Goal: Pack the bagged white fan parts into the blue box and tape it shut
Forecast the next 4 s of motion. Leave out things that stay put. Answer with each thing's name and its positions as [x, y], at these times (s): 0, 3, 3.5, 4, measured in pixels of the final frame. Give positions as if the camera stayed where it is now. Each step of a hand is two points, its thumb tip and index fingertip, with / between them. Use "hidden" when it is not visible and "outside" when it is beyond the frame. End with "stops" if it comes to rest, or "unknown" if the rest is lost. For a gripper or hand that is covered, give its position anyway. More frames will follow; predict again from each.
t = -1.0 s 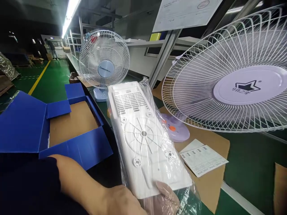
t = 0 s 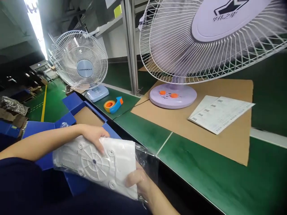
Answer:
white fan part in clear plastic bag: [96, 161] hidden [91, 134] [85, 131]
right hand: [126, 178]/[118, 163] [129, 155]/[126, 154] [129, 155]/[126, 153] [131, 156]/[130, 155]

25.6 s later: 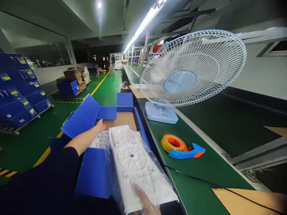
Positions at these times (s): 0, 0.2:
white fan part in clear plastic bag: [132, 161] [132, 152]

